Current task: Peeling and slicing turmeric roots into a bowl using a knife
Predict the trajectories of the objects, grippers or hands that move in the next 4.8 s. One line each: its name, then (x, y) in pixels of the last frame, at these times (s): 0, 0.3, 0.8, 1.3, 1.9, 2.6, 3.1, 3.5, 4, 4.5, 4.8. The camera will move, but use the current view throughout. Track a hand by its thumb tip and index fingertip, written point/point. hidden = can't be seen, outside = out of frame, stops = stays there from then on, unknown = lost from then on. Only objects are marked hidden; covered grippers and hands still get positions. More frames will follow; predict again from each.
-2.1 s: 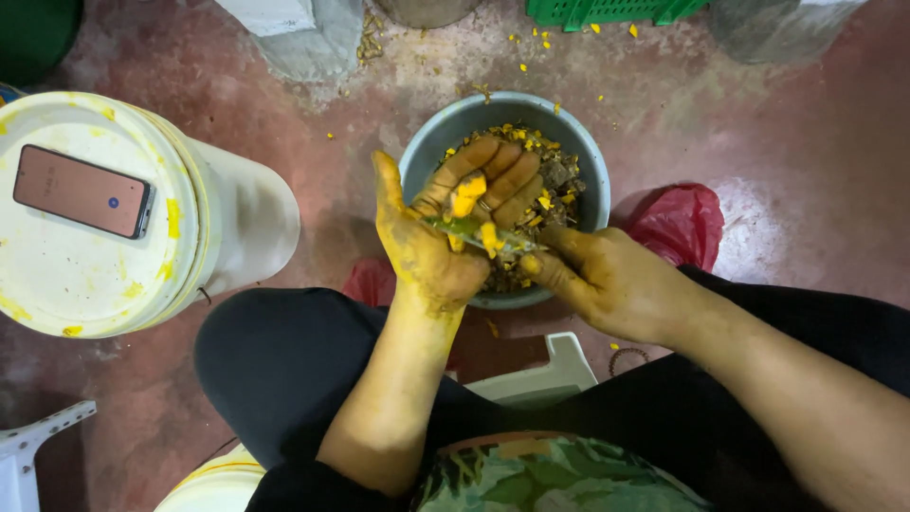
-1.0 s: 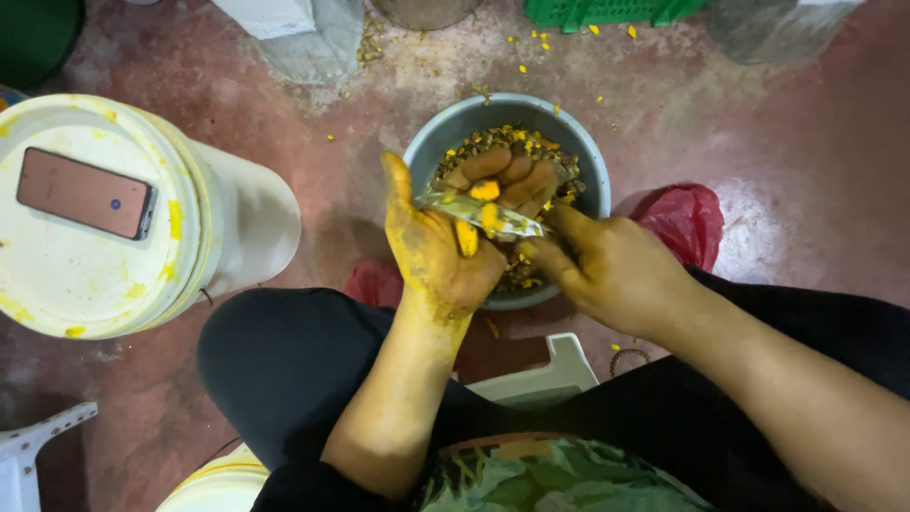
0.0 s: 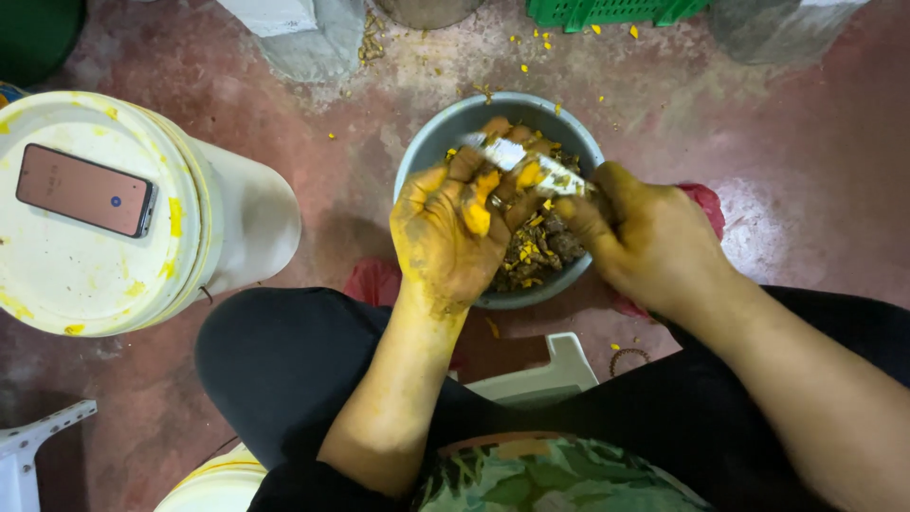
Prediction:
kitchen knife: (545, 174) (503, 236) (500, 218) (516, 197) (516, 224) (498, 234) (486, 237) (508, 215) (523, 170) (512, 213) (502, 214)
slender turmeric root: (479, 202) (474, 201) (477, 218) (489, 203) (475, 186) (465, 192) (464, 195) (498, 188) (507, 192) (496, 174) (489, 169)
left hand: (449, 165)/(494, 131) (407, 148)/(504, 131) (377, 172)/(507, 158) (490, 171)/(478, 126) (412, 141)/(500, 123) (386, 167)/(493, 142) (383, 173)/(488, 138) (427, 192)/(485, 162) (505, 180)/(518, 135) (498, 234)/(503, 116) (495, 229)/(493, 114)
right hand: (566, 208)/(599, 208) (537, 255)/(553, 277) (522, 246)/(564, 239) (538, 225)/(541, 229) (545, 250)/(555, 255) (535, 262)/(553, 257) (525, 264)/(541, 273) (532, 245)/(556, 247) (557, 205)/(563, 224) (550, 244)/(564, 251) (538, 245)/(550, 262)

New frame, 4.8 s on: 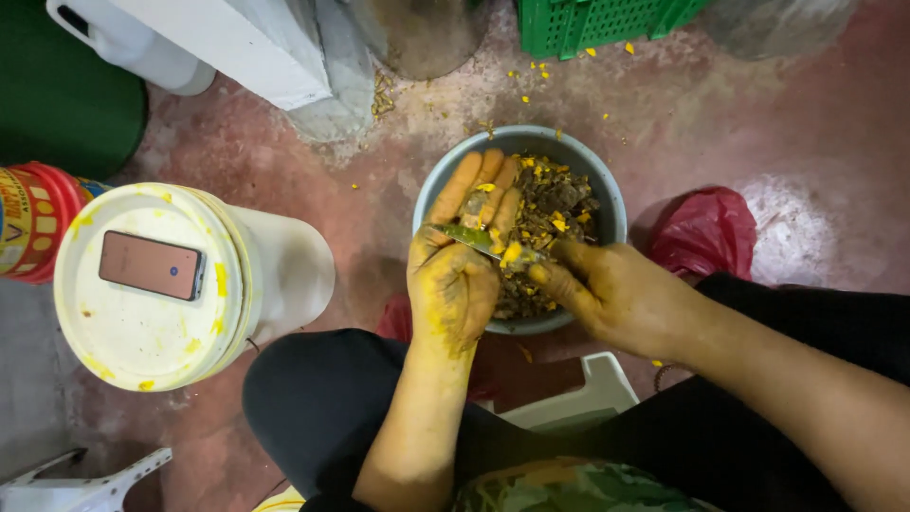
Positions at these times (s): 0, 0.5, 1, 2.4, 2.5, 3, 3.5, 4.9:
kitchen knife: (498, 247) (488, 229) (502, 195) (498, 214) (496, 233) (496, 256) (501, 256) (493, 220)
slender turmeric root: (476, 210) (470, 228) (492, 223) (495, 242) (485, 251) (491, 234) stops
left hand: (488, 264)/(474, 161) (494, 275)/(471, 173) (499, 262)/(478, 173) (482, 268)/(495, 179) (476, 272)/(487, 176) (492, 282)/(500, 180) (497, 286)/(500, 185) (491, 285)/(488, 185)
right hand: (534, 274)/(552, 288) (520, 248)/(535, 251) (529, 217)/(535, 248) (535, 236)/(541, 248) (533, 254)/(545, 262) (534, 275)/(550, 280) (538, 274)/(552, 282) (525, 234)/(540, 250)

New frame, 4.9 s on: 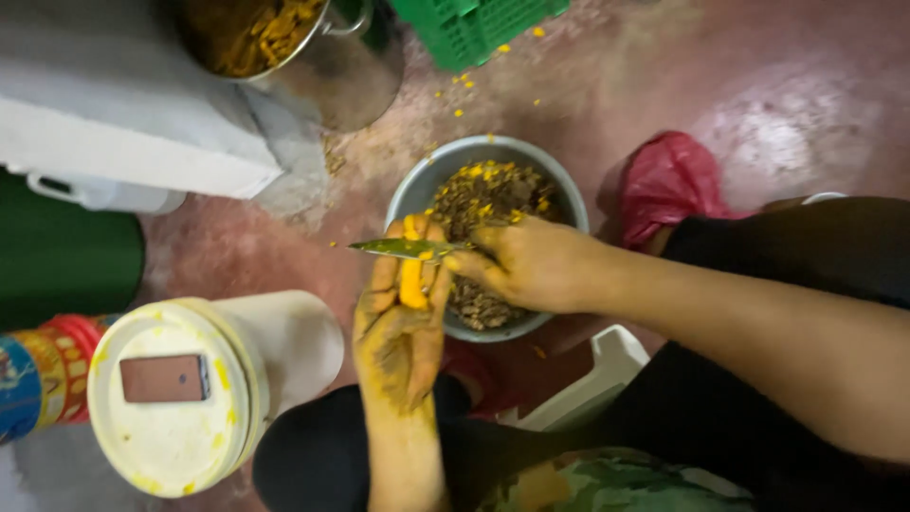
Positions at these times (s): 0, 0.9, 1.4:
kitchen knife: (421, 250) (519, 249) (561, 224)
left hand: (429, 313)/(399, 223) (357, 82)/(329, 31) (543, 287)/(544, 194)
right hand: (448, 256)/(480, 261) (532, 263)/(569, 238) (635, 232)/(616, 227)

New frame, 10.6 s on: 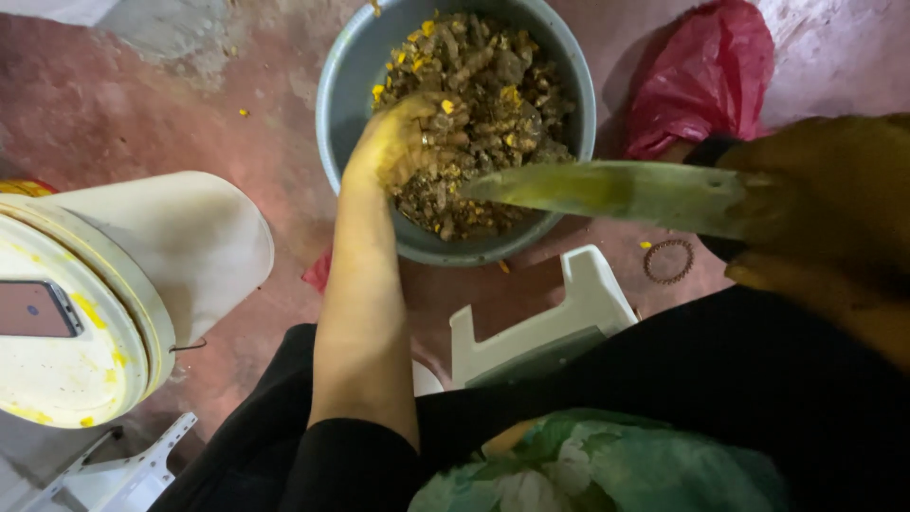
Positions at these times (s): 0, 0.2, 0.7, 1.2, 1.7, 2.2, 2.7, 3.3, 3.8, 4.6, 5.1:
kitchen knife: (654, 195) (643, 187) (596, 112) (370, 242) (303, 266) (379, 138) (347, 146) (316, 333) (330, 329) (326, 268) (317, 278)
thick knobby turmeric root: hidden (435, 108) (436, 77) (381, 100) (361, 195) (367, 210) (313, 189) (329, 236) (330, 247) (335, 225) (321, 225)
left hand: (436, 104)/(446, 102) (424, 91)/(437, 76) (441, 86)/(462, 45) (284, 75)/(382, 129) (298, 230)/(333, 202) (326, 209)/(364, 178) (246, 136)/(305, 135) (231, 155)/(356, 207) (273, 181)/(330, 186) (264, 175)/(347, 188) (213, 154)/(337, 172)
right hand: (722, 266)/(714, 212) (723, 262)/(718, 185) (661, 198)/(670, 84) (474, 337)/(409, 95) (376, 352)/(311, 208) (422, 170)/(494, 262) (392, 225)/(398, 174) (366, 377)/(281, 222) (375, 365)/(295, 237) (384, 288)/(309, 220) (385, 319)/(305, 213)

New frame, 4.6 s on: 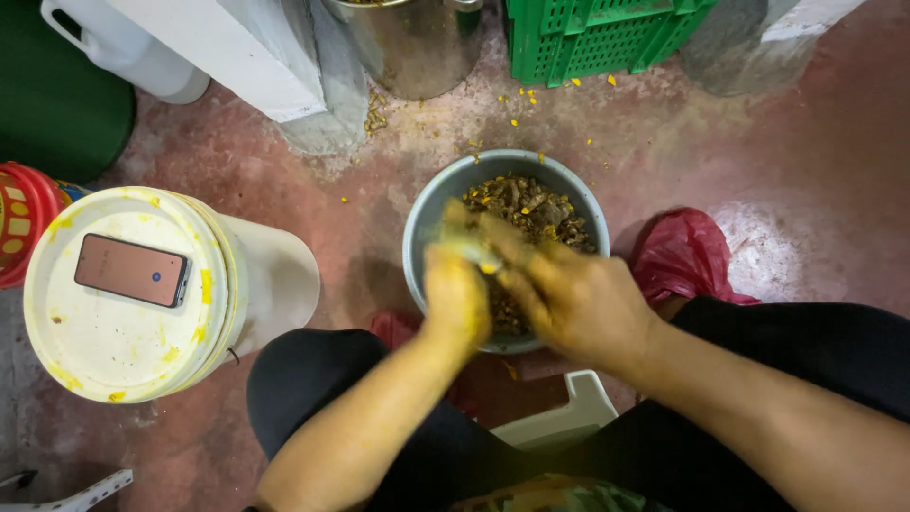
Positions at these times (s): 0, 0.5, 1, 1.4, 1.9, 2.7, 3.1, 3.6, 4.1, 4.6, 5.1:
kitchen knife: (481, 256) (487, 251) (480, 256) (494, 207) (481, 248) (489, 200) (519, 190) (531, 216) (531, 235) (527, 239) (519, 217)
thick knobby turmeric root: (476, 245) (476, 237) (479, 235) (497, 235) (481, 223) (468, 219) (461, 217) (490, 224) (515, 216) (509, 223) (499, 212)
left hand: (450, 204)/(494, 224) (443, 181)/(498, 211) (452, 195)/(487, 221) (460, 189)/(493, 189) (450, 171)/(491, 207) (460, 179)/(476, 209) (430, 159)/(485, 201) (492, 214)/(484, 196) (498, 227)/(520, 179) (500, 230)/(514, 186) (509, 222)/(508, 178)
right hand: (507, 280)/(488, 223) (518, 286)/(497, 213) (513, 291)/(495, 219) (519, 245)/(501, 182) (512, 282)/(498, 203) (512, 237)/(495, 183) (546, 216)/(523, 230) (547, 255)/(537, 212) (544, 265)/(541, 176) (546, 268)/(530, 184) (536, 248)/(527, 178)

